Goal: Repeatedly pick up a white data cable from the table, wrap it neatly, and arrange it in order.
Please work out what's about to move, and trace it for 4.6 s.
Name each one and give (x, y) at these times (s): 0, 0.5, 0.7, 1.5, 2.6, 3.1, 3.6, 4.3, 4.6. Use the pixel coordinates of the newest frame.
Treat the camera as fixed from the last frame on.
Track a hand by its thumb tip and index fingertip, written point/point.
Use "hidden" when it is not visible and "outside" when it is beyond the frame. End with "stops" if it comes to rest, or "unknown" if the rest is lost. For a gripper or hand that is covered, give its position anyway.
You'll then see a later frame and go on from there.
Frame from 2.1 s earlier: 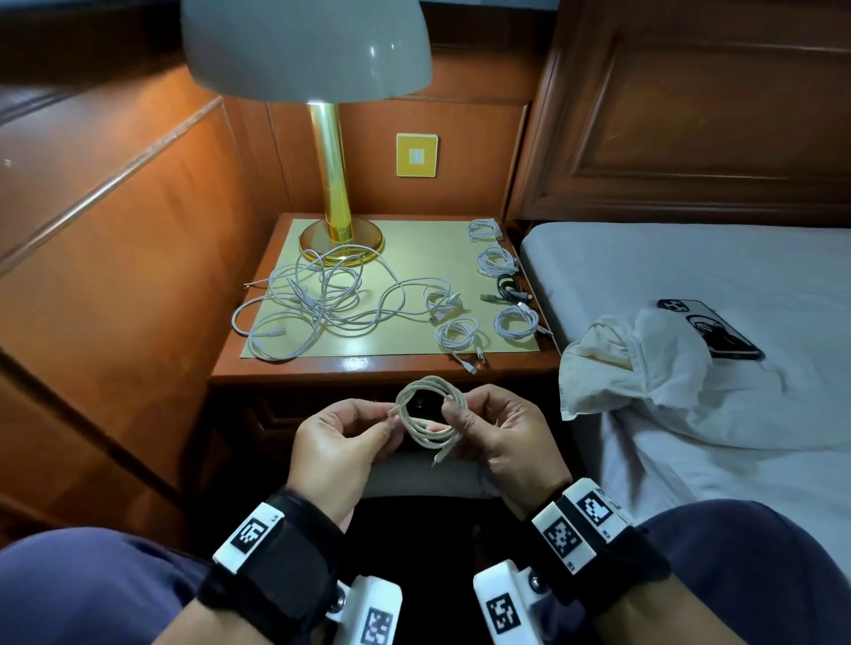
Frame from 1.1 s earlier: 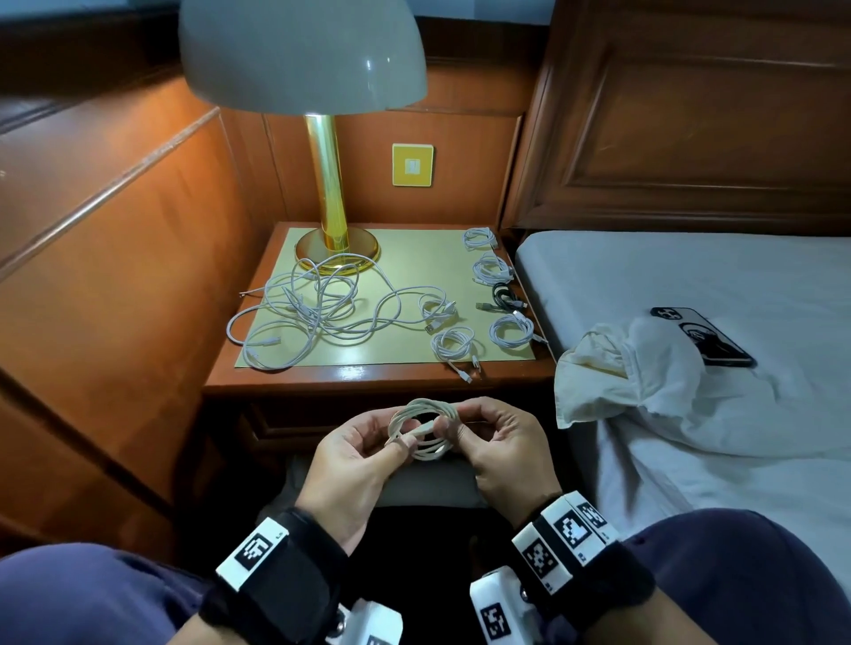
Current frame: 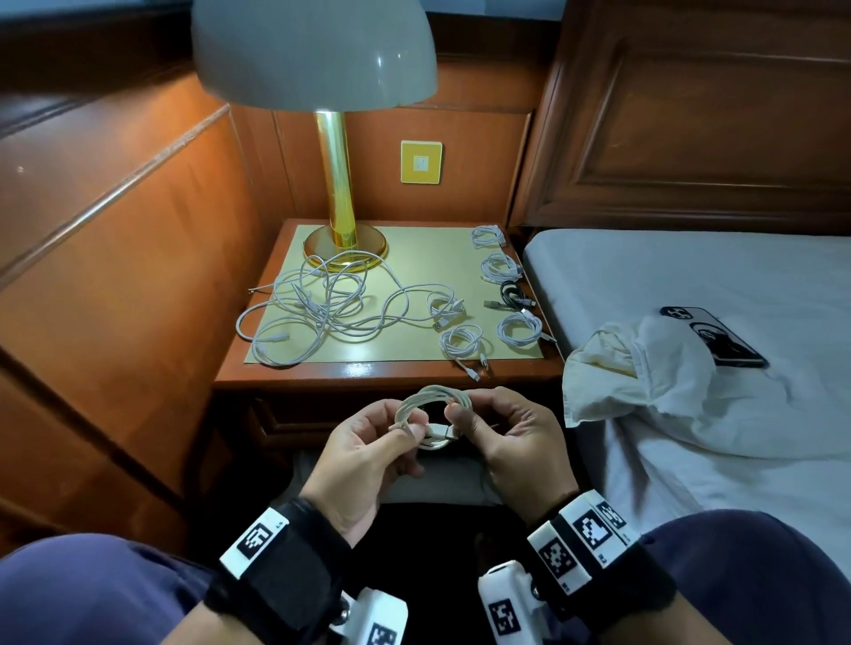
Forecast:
off-white coiled USB cable: (432, 416) (432, 419) (431, 417) (432, 410) (433, 413) (432, 406) (440, 412) (438, 372) (497, 296)
left hand: (433, 429)/(424, 424) (427, 432)/(423, 414) (424, 433)/(403, 395) (422, 419)/(415, 405) (428, 428)/(413, 417) (416, 433)/(400, 393) (424, 432)/(426, 402) (401, 394)/(404, 376) (404, 309)/(409, 307)
right hand: (450, 409)/(452, 405) (448, 413)/(450, 424) (450, 414)/(449, 425) (448, 418)/(446, 421) (459, 401)/(446, 415) (459, 401)/(445, 412) (467, 407)/(449, 423) (461, 369)/(452, 385) (521, 297)/(509, 308)

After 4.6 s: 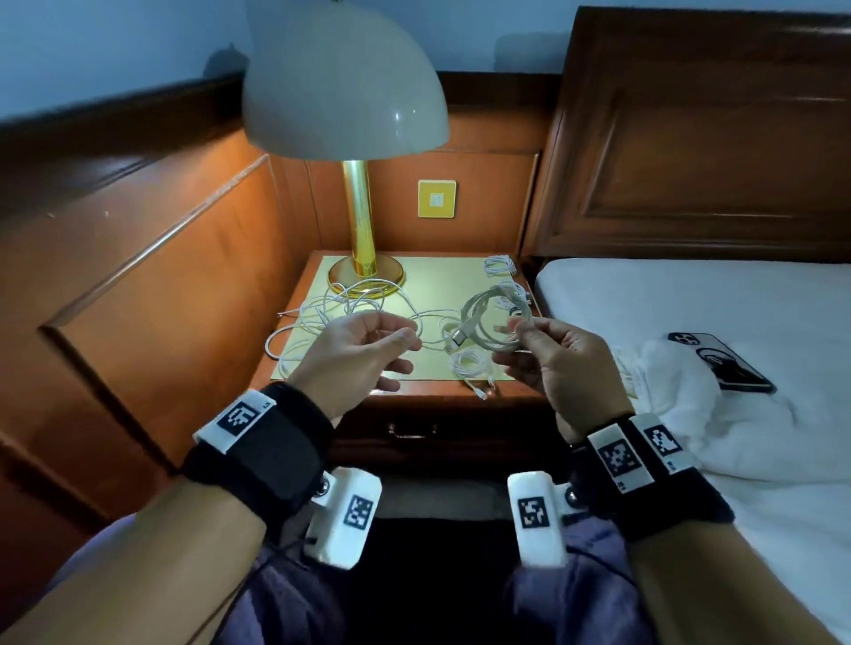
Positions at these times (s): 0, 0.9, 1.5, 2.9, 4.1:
off-white coiled USB cable: (493, 318) (476, 298) (464, 299) (457, 294) (457, 294)
white data cable: (420, 319) (414, 288) (403, 281) (396, 302) (379, 353)
left hand: (410, 327)/(415, 327) (423, 331)/(424, 324) (424, 336)/(401, 324) (417, 373)/(415, 350) (370, 363)/(373, 360)
right hand: (514, 318)/(504, 328) (482, 291)/(493, 292) (470, 297)/(478, 295) (440, 303)/(434, 315) (373, 378)/(394, 359)

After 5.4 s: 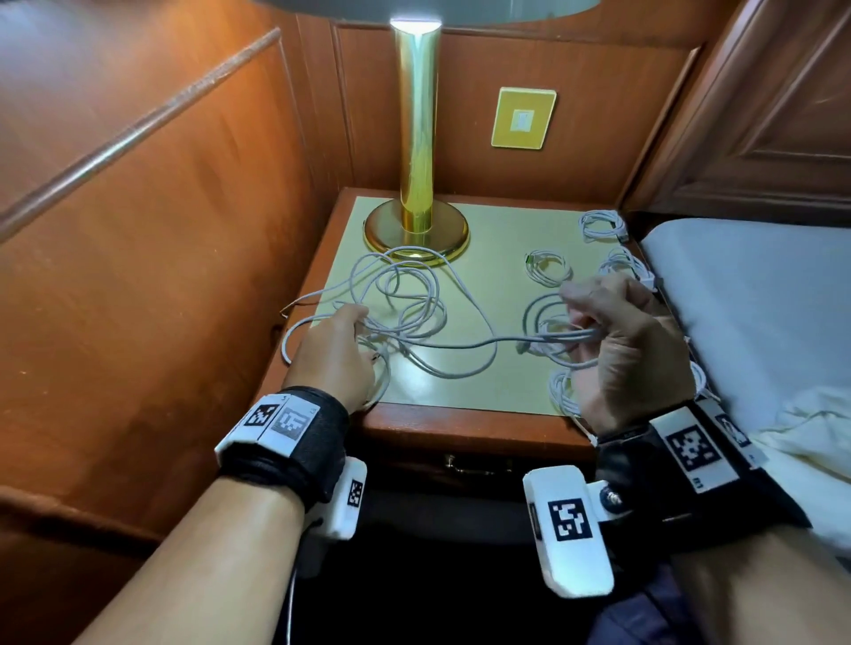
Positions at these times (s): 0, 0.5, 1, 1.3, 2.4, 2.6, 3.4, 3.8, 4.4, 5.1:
white data cable: (465, 344) (428, 385) (419, 390) (438, 347) outside outside (684, 514) (673, 454) (698, 505) (713, 500)
left hand: (368, 348)/(363, 305) (376, 355)/(376, 315) (370, 345)/(367, 305) (368, 346)/(366, 306) (645, 560)/(703, 547) (717, 595)/(760, 606) (665, 496)/(693, 495) (651, 461)/(657, 459) (675, 492)/(671, 494) (690, 473)/(661, 468)
right hand: (562, 285)/(622, 319) (439, 411)/(454, 399) (455, 414)/(467, 426) (475, 376)/(493, 387) (607, 547)/(588, 540) (642, 633)/(641, 642) (727, 482)/(686, 520) (783, 439)/(802, 475) (724, 465)/(726, 497) (753, 502)/(752, 525)

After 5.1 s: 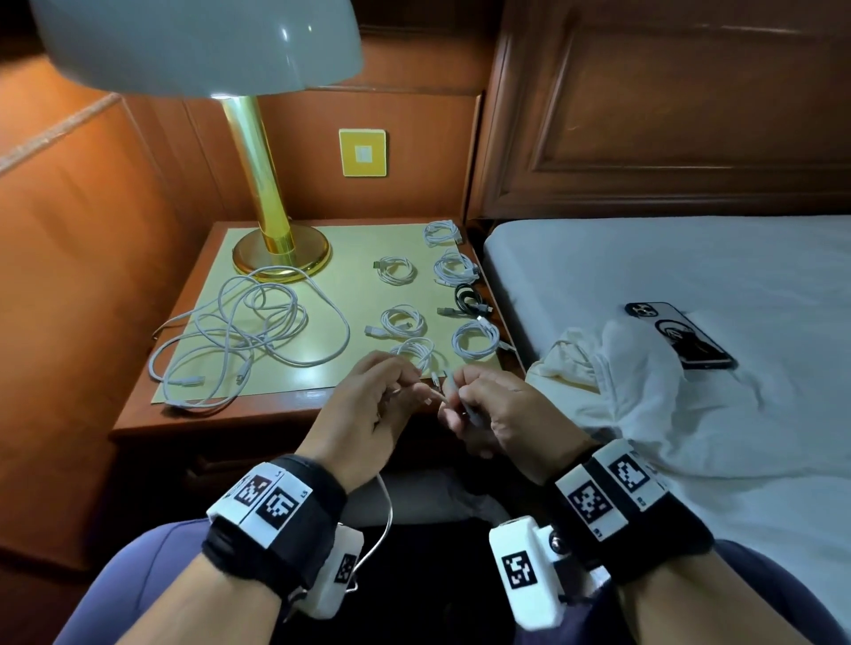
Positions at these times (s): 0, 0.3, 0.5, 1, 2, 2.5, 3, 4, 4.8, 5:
white data cable: (440, 398) (450, 421) (436, 422) (436, 403) (413, 385) (415, 391) (499, 327) (442, 397) (432, 396) (436, 399)
left hand: (425, 384)/(420, 388) (440, 394)/(426, 407) (439, 387)/(405, 409) (421, 363)/(411, 369) (399, 363)/(403, 364) (406, 369)/(408, 368) (371, 348)/(377, 350) (424, 383)/(430, 374) (406, 370)/(402, 363) (409, 373)/(401, 367)
right hand: (458, 392)/(452, 405) (471, 402)/(460, 418) (466, 407)/(450, 422) (448, 378)/(466, 377) (436, 375)/(448, 388) (428, 385)/(424, 389) (522, 313)/(513, 321) (444, 369)/(440, 391) (447, 370)/(439, 390) (449, 360)/(435, 393)

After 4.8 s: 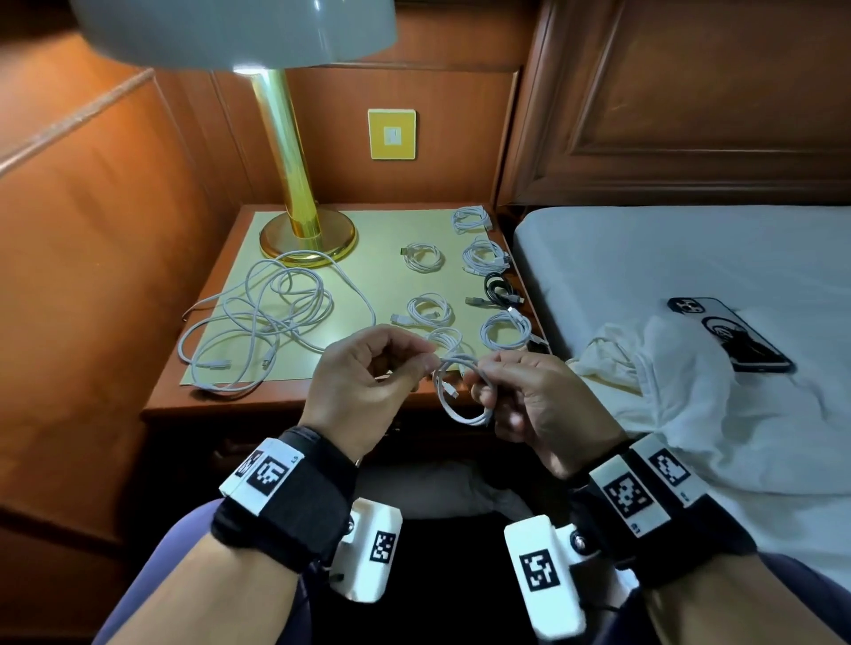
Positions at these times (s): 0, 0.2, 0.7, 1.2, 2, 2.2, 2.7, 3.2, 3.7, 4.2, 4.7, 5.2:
white data cable: (463, 391) (466, 395) (458, 397) (457, 388) (463, 372) (468, 363) (480, 359) (494, 344) (604, 290) (560, 301) (500, 357) (467, 393)
left hand: (435, 363)/(432, 356) (438, 366)/(430, 360) (433, 354)/(424, 356) (453, 370)/(426, 347) (449, 379)/(434, 333) (441, 363)/(427, 364) (438, 359)/(450, 352) (449, 366)/(445, 326) (432, 351)/(420, 377) (430, 370)/(450, 368) (474, 382)/(482, 378) (429, 352)/(434, 347)
right hand: (479, 365)/(470, 385) (480, 354)/(465, 389) (473, 355)/(479, 385) (475, 348)/(481, 379) (481, 339)/(482, 374) (487, 330)/(487, 363) (515, 319)/(514, 356) (526, 306)/(520, 334) (654, 262)/(636, 288) (601, 284)/(588, 311) (510, 328)/(506, 360) (483, 340)/(482, 382)

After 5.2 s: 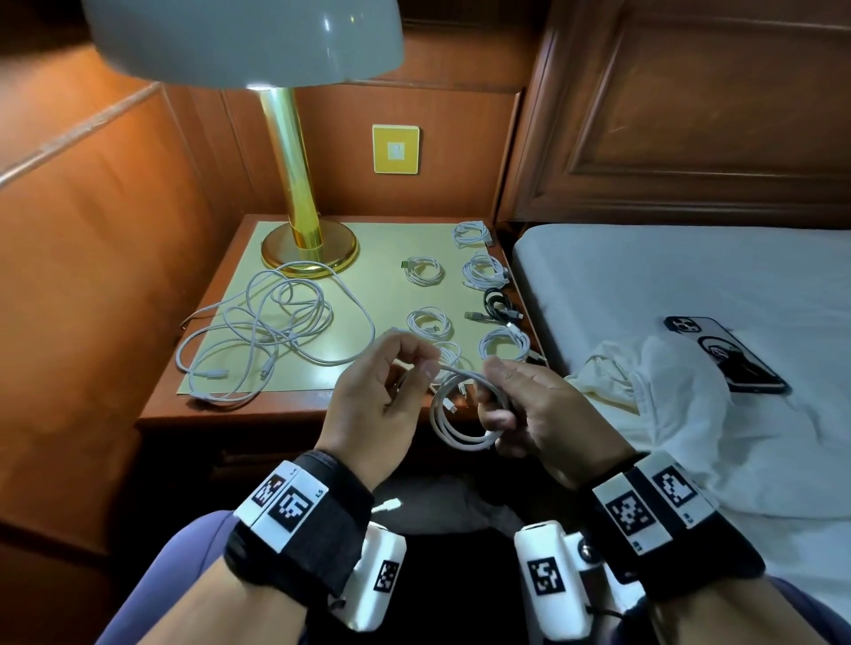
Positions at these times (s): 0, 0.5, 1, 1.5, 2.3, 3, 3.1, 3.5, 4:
white data cable: (467, 410) (461, 400) (455, 388) (449, 379) (448, 365) (471, 367) (481, 360) (495, 351) (511, 334)
left hand: (430, 367)/(434, 363) (439, 359)/(428, 370) (448, 381)/(434, 362) (435, 365)/(443, 341) (441, 370)/(414, 359) (445, 368)/(447, 368) (450, 370)/(453, 366) (459, 364)/(445, 386) (437, 372)/(453, 363)
right hand: (483, 357)/(482, 398) (485, 357)/(498, 393) (484, 349)/(490, 386) (475, 341)/(468, 375) (462, 356)/(464, 376) (495, 341)/(490, 368) (510, 334)/(498, 361) (526, 324)/(515, 349) (556, 310)/(540, 345)

